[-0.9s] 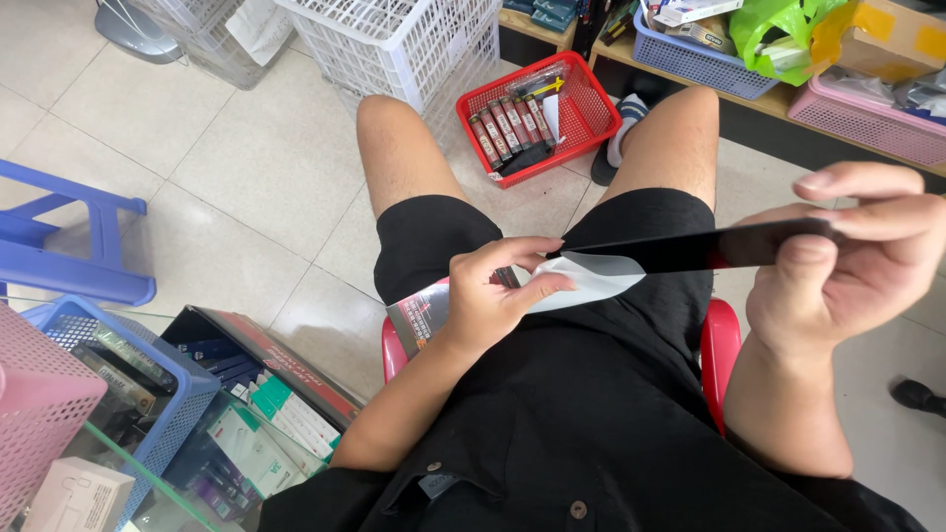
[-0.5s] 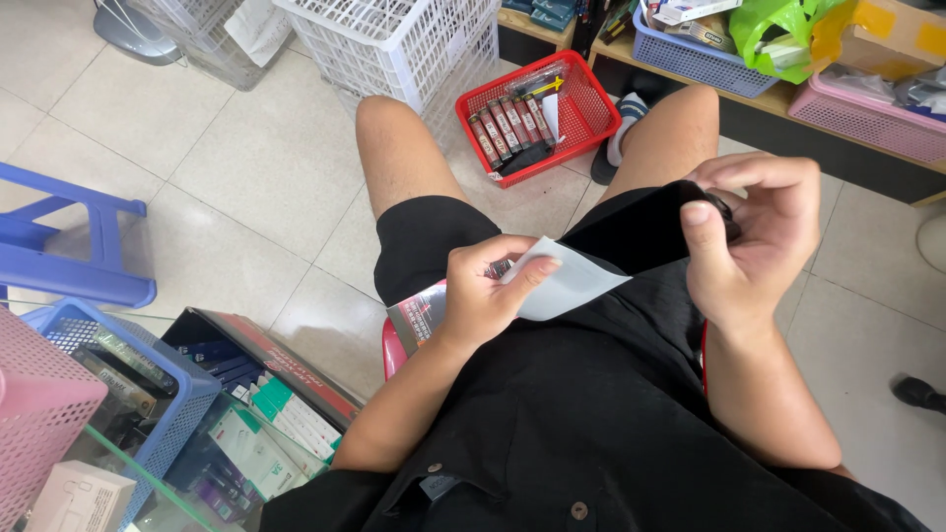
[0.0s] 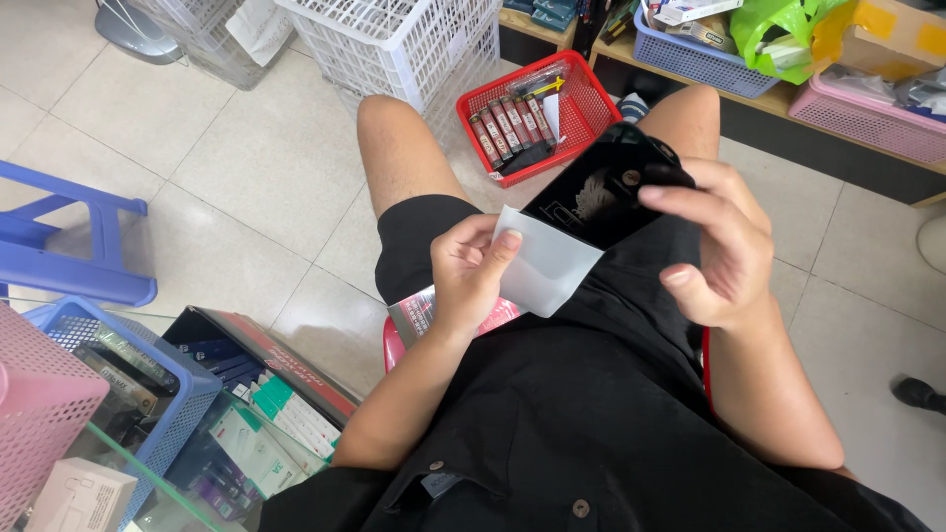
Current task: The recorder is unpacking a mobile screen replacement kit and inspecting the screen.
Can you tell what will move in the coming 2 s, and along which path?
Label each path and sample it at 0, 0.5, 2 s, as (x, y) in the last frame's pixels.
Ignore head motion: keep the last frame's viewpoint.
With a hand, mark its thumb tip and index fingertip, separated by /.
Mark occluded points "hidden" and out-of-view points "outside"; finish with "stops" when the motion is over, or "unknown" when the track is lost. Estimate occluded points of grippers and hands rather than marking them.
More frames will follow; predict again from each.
black phone screen: (594, 198) (572, 233) hidden
translucent white protective sleeve: (544, 265) (558, 274) (650, 222)
red and silver screen box: (440, 313) (440, 313) (472, 293)
left hand: (513, 234)/(518, 224) (530, 241)/(538, 231) (511, 311)/(509, 236)
right hand: (672, 273)/(694, 182) (613, 294)/(617, 199) (687, 196)/(720, 181)

